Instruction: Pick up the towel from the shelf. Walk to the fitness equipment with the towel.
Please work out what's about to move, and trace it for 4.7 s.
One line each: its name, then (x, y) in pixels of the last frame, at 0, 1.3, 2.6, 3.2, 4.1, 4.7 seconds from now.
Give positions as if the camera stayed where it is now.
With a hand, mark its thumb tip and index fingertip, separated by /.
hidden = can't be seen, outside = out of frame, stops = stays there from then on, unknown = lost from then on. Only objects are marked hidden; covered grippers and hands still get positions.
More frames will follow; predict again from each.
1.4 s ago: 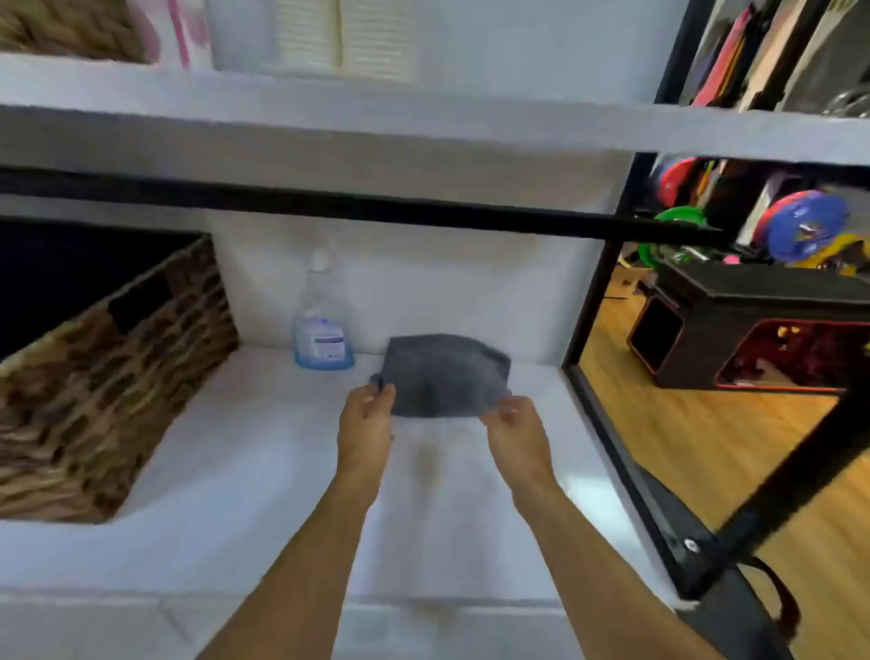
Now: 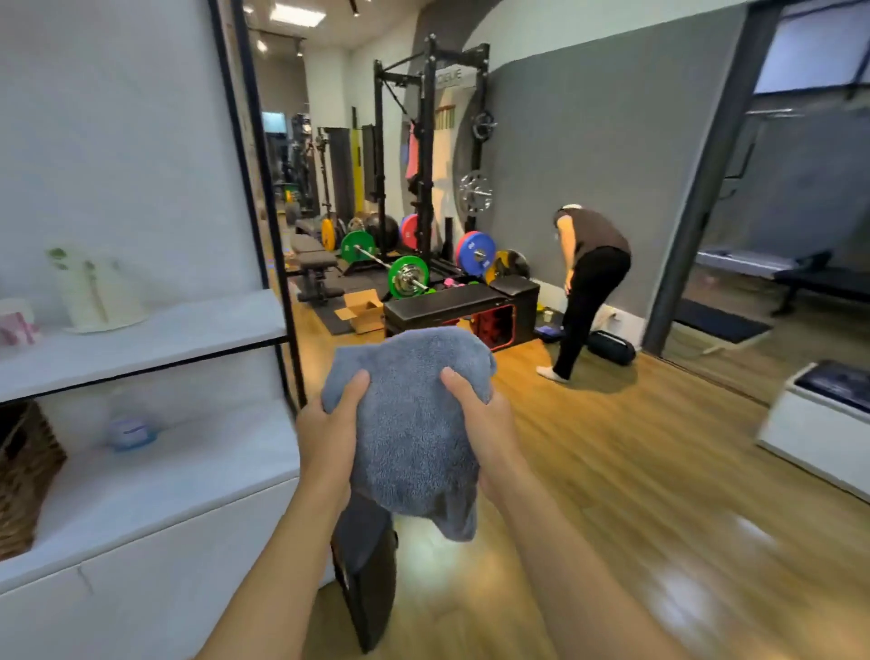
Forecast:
gray towel: (412, 425) (775, 241) (805, 226) (848, 223) (850, 221) (818, 248)
left hand: (367, 375)/(367, 386) (750, 234)/(743, 240) (804, 214)/(805, 220) (842, 214)/(846, 218) (838, 217)/(842, 219) (811, 248)/(811, 251)
right hand: (439, 372)/(444, 374) (801, 241)/(811, 234) (812, 215)/(811, 219) (855, 217)/(854, 220) (853, 217)/(852, 218) (817, 245)/(820, 246)

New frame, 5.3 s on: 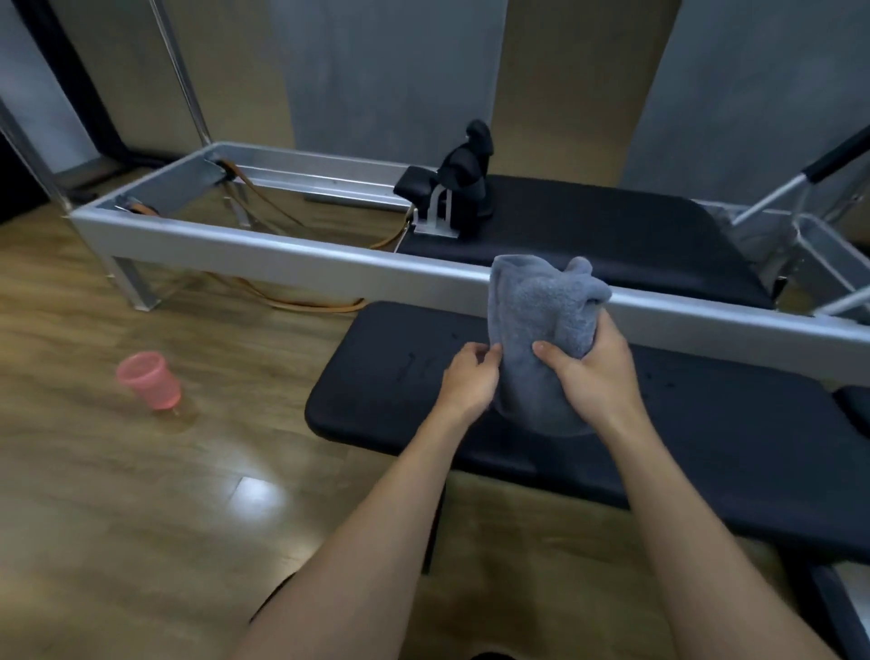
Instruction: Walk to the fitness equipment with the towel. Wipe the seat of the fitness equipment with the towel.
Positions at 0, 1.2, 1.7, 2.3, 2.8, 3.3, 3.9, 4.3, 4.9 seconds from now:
gray towel: (544, 343) (432, 366) (417, 333) (388, 378) (457, 332) (462, 382) (501, 326) (510, 379) (523, 381)
left hand: (498, 338)/(497, 352) (370, 342)/(373, 329) (360, 293)/(369, 312) (340, 285)/(359, 309) (378, 290)/(383, 312) (401, 308)/(403, 324) (427, 295)/(427, 316) (451, 307)/(454, 319) (478, 296)/(475, 322)
right hand: (535, 339)/(554, 303) (384, 365)/(412, 350) (376, 323)/(399, 304) (340, 381)/(364, 360) (422, 322)/(439, 313) (422, 378)/(445, 366) (469, 308)/(490, 306) (473, 372)/(494, 364) (489, 374)/(506, 360)

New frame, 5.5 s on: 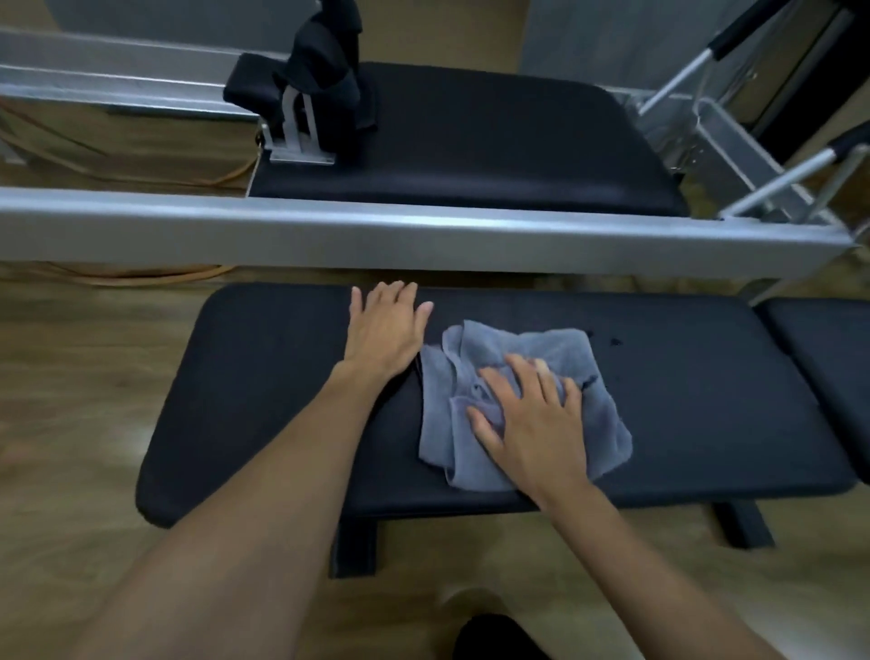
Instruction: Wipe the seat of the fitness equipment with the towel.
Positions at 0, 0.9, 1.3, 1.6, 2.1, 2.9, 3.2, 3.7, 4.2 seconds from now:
gray towel: (521, 406) (565, 379) (602, 423) (572, 297) (660, 429) (647, 311) (743, 442) (682, 306) (819, 456)
left hand: (423, 301)/(408, 284) (457, 291)/(432, 301) (511, 289)/(489, 299) (504, 281)/(484, 306) (567, 313)/(542, 293) (580, 286)/(555, 303) (588, 286)/(558, 308) (603, 280)/(574, 293) (633, 289)/(619, 294)
right hand: (475, 407)/(494, 381) (523, 373)/(542, 355) (558, 417)/(575, 390) (538, 282)/(552, 273) (615, 425)/(632, 402) (613, 299)/(623, 292) (697, 437)/(700, 412) (648, 291)/(660, 280) (779, 446)/(783, 425)

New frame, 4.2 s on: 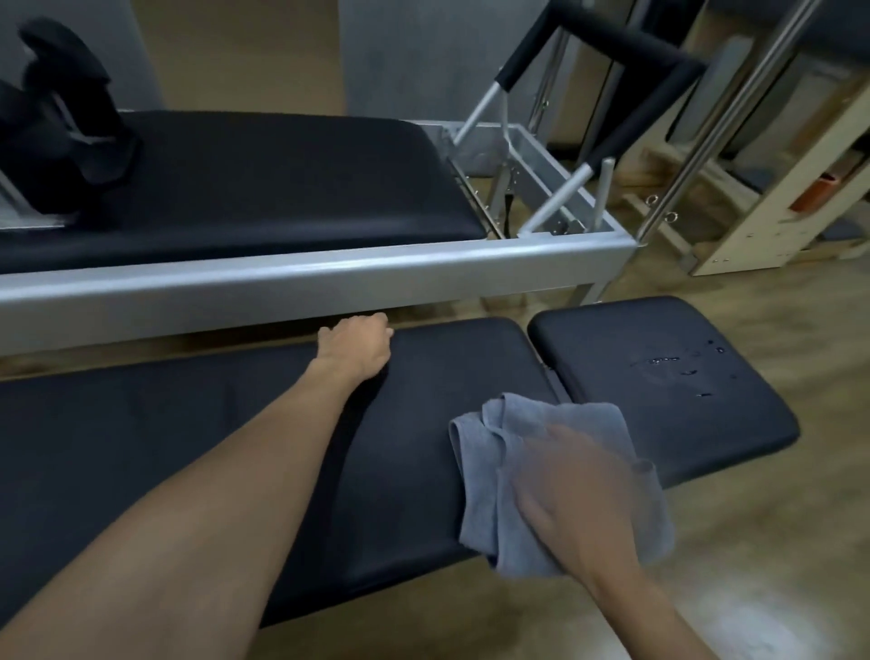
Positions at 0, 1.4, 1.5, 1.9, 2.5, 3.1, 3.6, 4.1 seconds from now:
gray towel: (557, 483) (645, 335) (654, 348) (615, 342) (670, 436) (624, 344) (701, 400) (672, 343)
left hand: (382, 327)/(379, 333) (510, 312)/(498, 321) (534, 308)/(522, 317) (551, 276)/(539, 306) (565, 283)/(548, 316) (564, 289)/(536, 294) (577, 286)/(568, 311) (580, 294)/(576, 312)
right hand: (517, 480)/(532, 452) (624, 333)/(625, 300) (622, 337)/(620, 308) (556, 330)/(566, 303) (620, 450)/(615, 414) (587, 348)/(581, 325) (648, 389)/(643, 363) (635, 340)/(630, 320)

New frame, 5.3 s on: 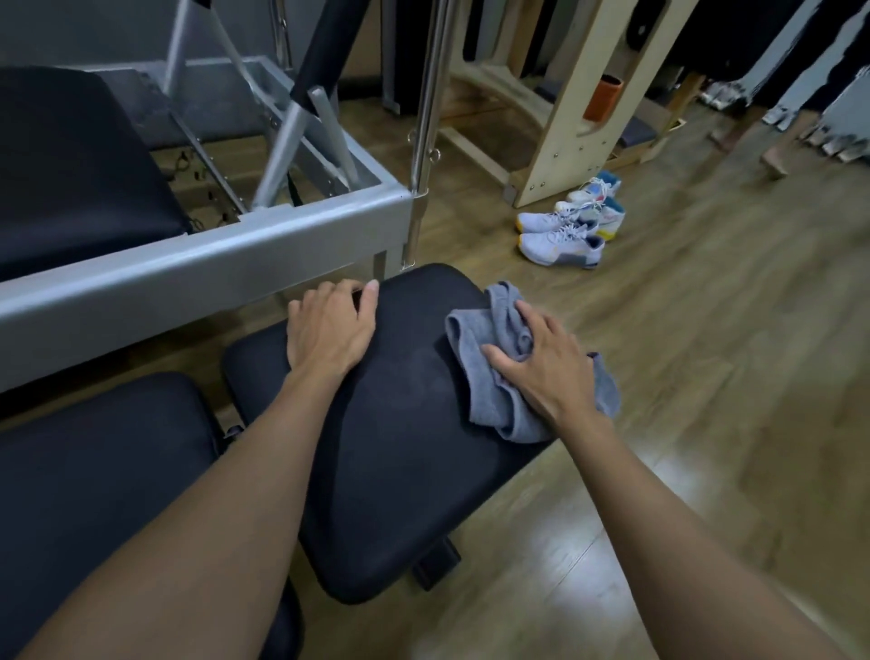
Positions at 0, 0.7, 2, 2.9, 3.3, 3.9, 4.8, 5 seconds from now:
gray towel: (527, 365) (395, 415) (369, 407) (328, 331) (410, 467) (339, 338) (390, 334) (387, 313)
left hand: (368, 281)/(359, 291) (342, 283)/(348, 301) (350, 361)/(335, 363) (245, 294)/(256, 317) (326, 417)/(311, 425) (275, 270)/(268, 290) (247, 301)/(247, 340) (257, 308)/(256, 347)
right hand: (486, 346)/(516, 304) (318, 413)/(348, 372) (379, 349)/(396, 314) (250, 338)/(258, 319) (349, 517)/(341, 453) (292, 312)/(298, 300) (374, 308)/(370, 286) (377, 291)/(372, 280)

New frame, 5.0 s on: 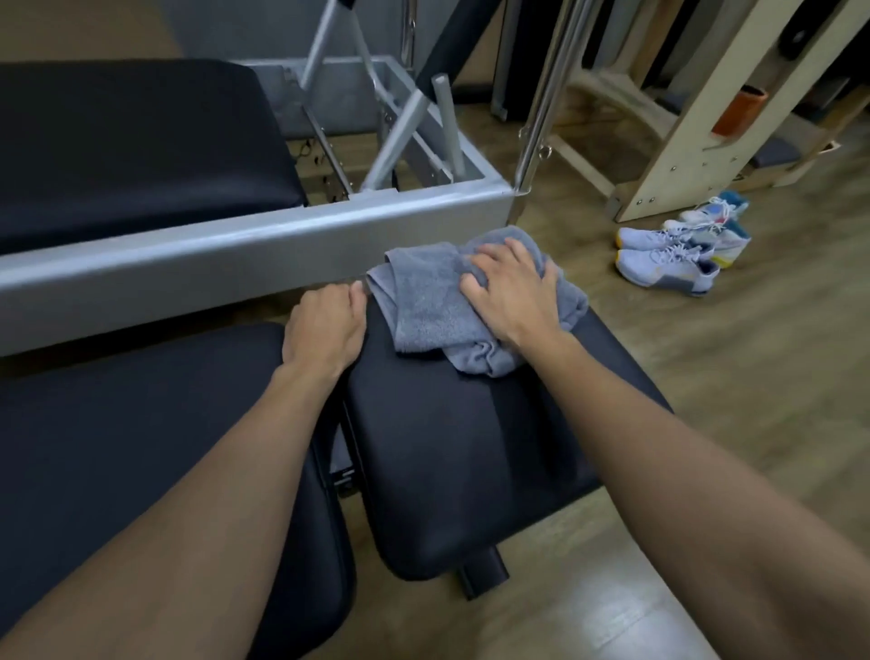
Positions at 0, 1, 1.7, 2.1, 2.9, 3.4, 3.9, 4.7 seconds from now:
gray towel: (474, 301) (511, 321) (453, 464) (214, 459) (193, 403) (195, 585) (43, 432) outside
left hand: (354, 276)/(346, 314) (363, 275)/(358, 309) (400, 362)/(384, 365) (58, 394)/(48, 346) outside outside outside outside
right hand: (468, 276)/(463, 267) (495, 301)/(500, 279) (444, 401)/(440, 413) (122, 418)/(180, 363) (116, 373)/(168, 343) (105, 599)/(180, 507) outside/(0, 371) outside

